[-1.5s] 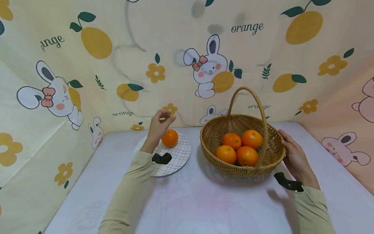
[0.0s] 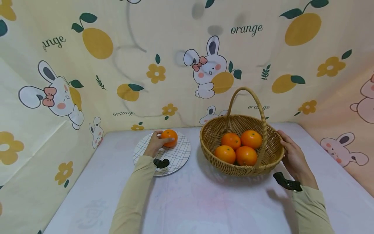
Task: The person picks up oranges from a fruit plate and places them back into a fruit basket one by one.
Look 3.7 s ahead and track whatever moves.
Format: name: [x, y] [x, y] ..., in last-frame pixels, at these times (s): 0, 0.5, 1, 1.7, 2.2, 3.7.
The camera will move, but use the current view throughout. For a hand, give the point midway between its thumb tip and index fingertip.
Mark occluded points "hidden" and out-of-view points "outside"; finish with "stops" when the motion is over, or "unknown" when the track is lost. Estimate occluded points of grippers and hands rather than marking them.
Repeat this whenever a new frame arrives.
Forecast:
orange: [169, 138] [168, 137] [177, 121] [213, 118] [233, 125] hidden
left hand: [171, 135] [170, 132] [178, 118] [216, 115] [237, 122] unknown

